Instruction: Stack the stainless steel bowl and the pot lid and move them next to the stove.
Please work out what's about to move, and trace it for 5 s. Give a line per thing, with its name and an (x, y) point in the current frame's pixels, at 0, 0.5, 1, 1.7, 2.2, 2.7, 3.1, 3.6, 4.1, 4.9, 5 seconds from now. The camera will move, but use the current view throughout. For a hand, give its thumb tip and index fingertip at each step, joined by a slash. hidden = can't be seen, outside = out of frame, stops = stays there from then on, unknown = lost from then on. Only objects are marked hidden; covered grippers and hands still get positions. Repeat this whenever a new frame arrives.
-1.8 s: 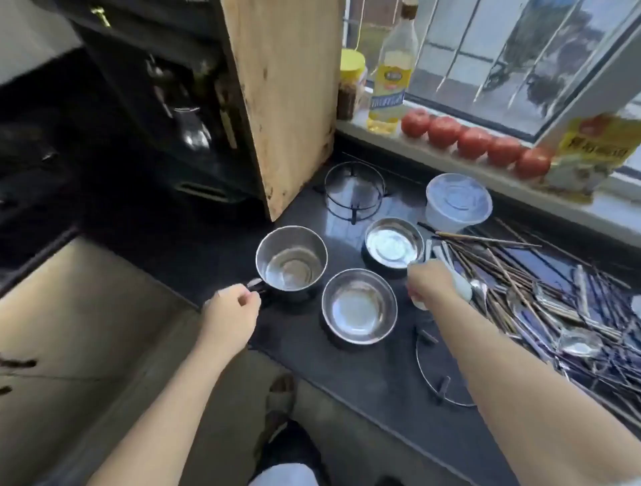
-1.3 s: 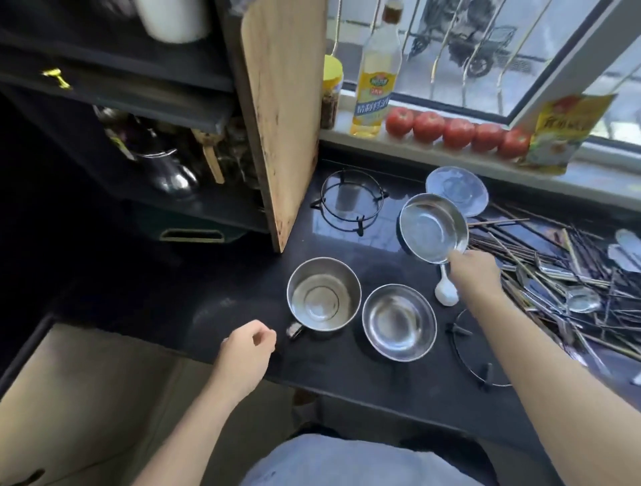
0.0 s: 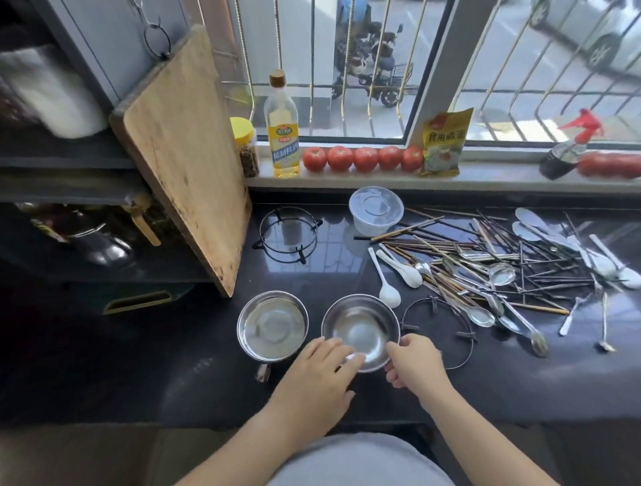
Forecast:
stainless steel bowl: (361, 332) (306, 316) (269, 327) (261, 320) (270, 324) stops
black wire burner ring: (438, 334) (438, 334) (438, 334) (438, 334) (436, 337) (424, 322) (325, 246) (290, 222) (288, 227) (302, 237) (302, 237)
left hand: (349, 400)/(359, 365) (289, 333)/(293, 305) (231, 374)/(222, 347) (262, 360)/(252, 319) (340, 340)/(352, 337) (305, 302)/(317, 295) (291, 256)/(293, 234) (263, 226)/(266, 222) (262, 234)/(262, 229) (275, 264)/(274, 252) (270, 270)/(272, 267)
right hand: (394, 352)/(390, 359) (316, 344)/(319, 296) (273, 326)/(286, 321) (263, 320)/(269, 292) (435, 372)/(447, 374) (422, 364)/(429, 364) (338, 283)/(343, 280) (303, 240)/(307, 238) (295, 245)/(301, 242) (332, 276)/(314, 250) (331, 276)/(314, 252)

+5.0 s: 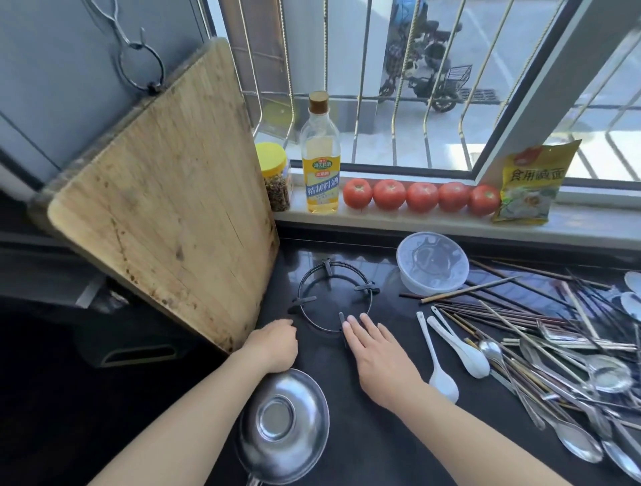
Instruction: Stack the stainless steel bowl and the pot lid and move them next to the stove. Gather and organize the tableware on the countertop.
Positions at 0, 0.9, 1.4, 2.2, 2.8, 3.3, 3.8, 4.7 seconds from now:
steel mug with handle: (283, 439) (283, 439) (289, 430) (349, 295) (306, 265) stops
stainless steel bowl: (282, 424) (282, 424) (288, 411) (345, 269) (303, 237) stops
black wire burner ring: (335, 296) (330, 296) (310, 283) stops
black wire burner ring: (335, 297) (331, 299) (310, 286) stops
round clear plastic tub: (432, 266) (432, 266) (432, 266) (432, 266) (432, 266) (432, 266) (371, 254) (367, 254)
left hand: (291, 335)/(294, 325) (226, 432)/(222, 404) (311, 482)/(257, 391) (366, 313)/(326, 246) (367, 379)/(372, 340) (335, 332)/(339, 299) (299, 344)/(298, 311) outside/(466, 465)
right hand: (367, 353)/(348, 317) (315, 294)/(324, 269) (401, 378)/(395, 364) (427, 410)/(414, 400) (429, 406)/(417, 398) (450, 348)/(441, 336) (394, 276)/(397, 253) outside

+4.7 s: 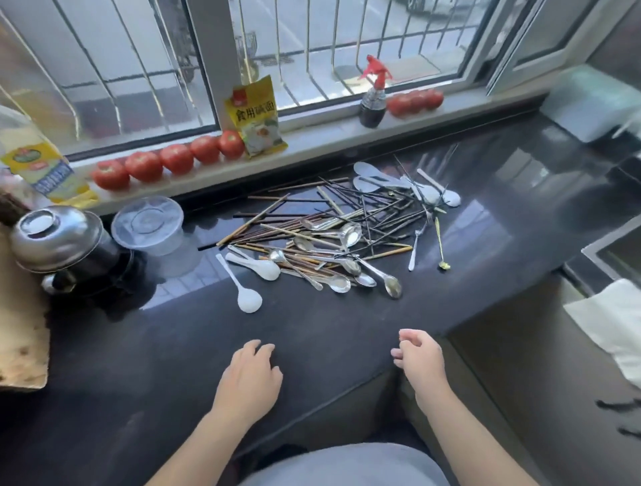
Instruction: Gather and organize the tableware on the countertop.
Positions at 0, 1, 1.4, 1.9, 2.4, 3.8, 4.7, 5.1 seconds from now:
pile of chopsticks and spoons: (340, 230) (348, 226) (365, 219) (363, 222) (371, 216) (378, 221) (382, 225) (382, 225)
left hand: (273, 362)/(269, 339) (269, 286)/(236, 287) (327, 228)/(300, 222) (322, 248)/(299, 251) (362, 225)/(355, 232) (325, 226)/(308, 226) (295, 211)/(282, 200) (297, 188)/(295, 182)
right hand: (410, 347)/(400, 334) (378, 295)/(364, 268) (405, 283)/(381, 248) (435, 196)/(437, 184) (419, 201)/(414, 197) (441, 229)/(440, 218) (447, 247)/(441, 243) (443, 247)/(441, 239)

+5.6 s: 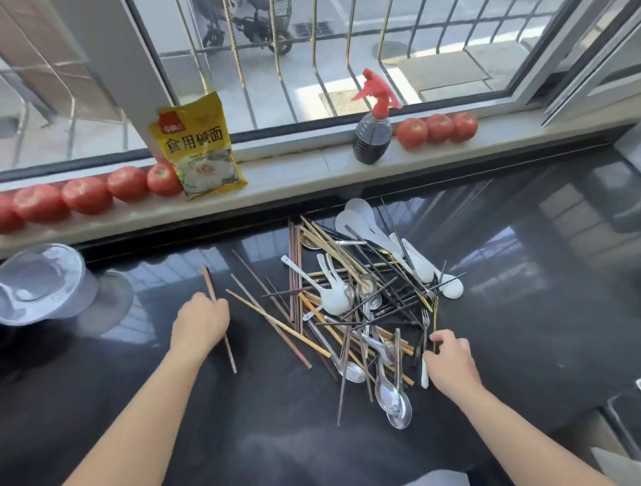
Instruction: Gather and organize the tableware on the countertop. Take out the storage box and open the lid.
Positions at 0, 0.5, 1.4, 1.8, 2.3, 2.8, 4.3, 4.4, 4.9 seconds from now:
light wooden chopstick: (219, 319) (301, 302) (294, 306) hidden hidden hidden (246, 333) stops
left hand: (215, 304)/(210, 313) (297, 289)/(292, 265) (329, 288)/(331, 277) (548, 232)/(552, 232) (597, 182)/(599, 184) (621, 214)/(625, 215) outside outside outside
right hand: (430, 352)/(430, 338) (422, 357)/(429, 328) (501, 343)/(493, 336) outside outside outside outside outside outside

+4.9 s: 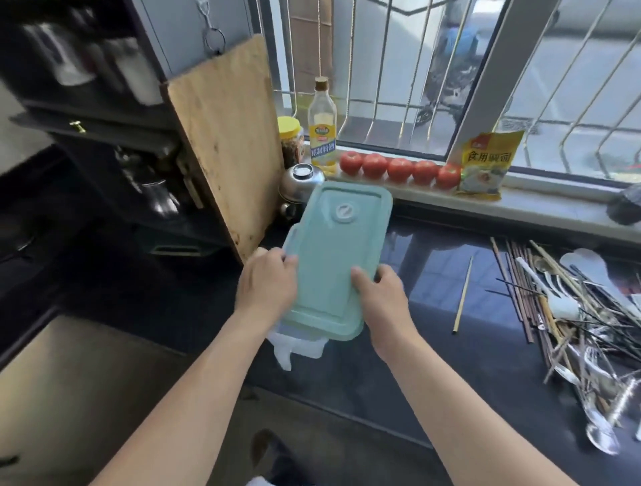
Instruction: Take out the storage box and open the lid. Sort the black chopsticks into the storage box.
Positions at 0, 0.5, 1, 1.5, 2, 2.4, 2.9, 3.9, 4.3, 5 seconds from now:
translucent storage box: (301, 316) (302, 274) (302, 274) (302, 274) hidden hidden hidden hidden hidden hidden
mint green box lid: (334, 256) (392, 292) (377, 313) stops
bunch of black chopsticks: hidden hidden hidden hidden (627, 336) (612, 320) (598, 324) (501, 282) (500, 299) (509, 309)
left hand: (287, 252)/(287, 277) (328, 284)/(330, 285) (402, 358)/(410, 359) (488, 312)/(489, 314) (501, 328)/(503, 324) (500, 325)/(502, 322) (501, 325)/(509, 327) (500, 309)/(509, 307) (500, 310)/(514, 315) (516, 319)/(536, 319)
right hand: (356, 269)/(356, 271) (376, 319)/(382, 305) (456, 375)/(447, 360) (635, 350)/(618, 332) outside (635, 344)/(632, 343) (618, 344)/(619, 359) (569, 306)/(564, 296) (635, 334)/(616, 323) (531, 302)/(529, 307)

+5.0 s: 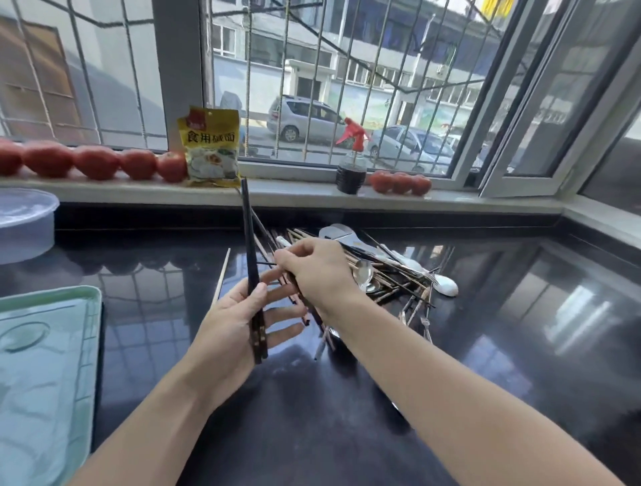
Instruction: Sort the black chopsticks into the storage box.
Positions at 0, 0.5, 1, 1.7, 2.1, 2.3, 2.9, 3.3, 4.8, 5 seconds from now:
bunch of black chopsticks: (253, 273) (230, 268) (237, 272) (231, 282) (241, 283) (250, 283) (255, 283) (256, 283) (251, 291) (256, 288)
left hand: (266, 282)/(289, 273) (242, 284)/(256, 280) (248, 284)/(262, 279) (242, 282)/(251, 280) (254, 284)/(264, 280) (262, 286)/(275, 282) (264, 286)/(281, 281) (268, 287)/(288, 279) (264, 295)/(283, 286) (274, 296)/(286, 290)
right hand: (275, 253)/(276, 261) (379, 248)/(369, 247) (398, 264)/(398, 274) (290, 304)/(303, 330) (417, 312)/(429, 315) (425, 301)/(429, 304) (360, 236)/(365, 242) (269, 264)/(279, 278) (290, 296)/(271, 274) (305, 303)/(274, 268)

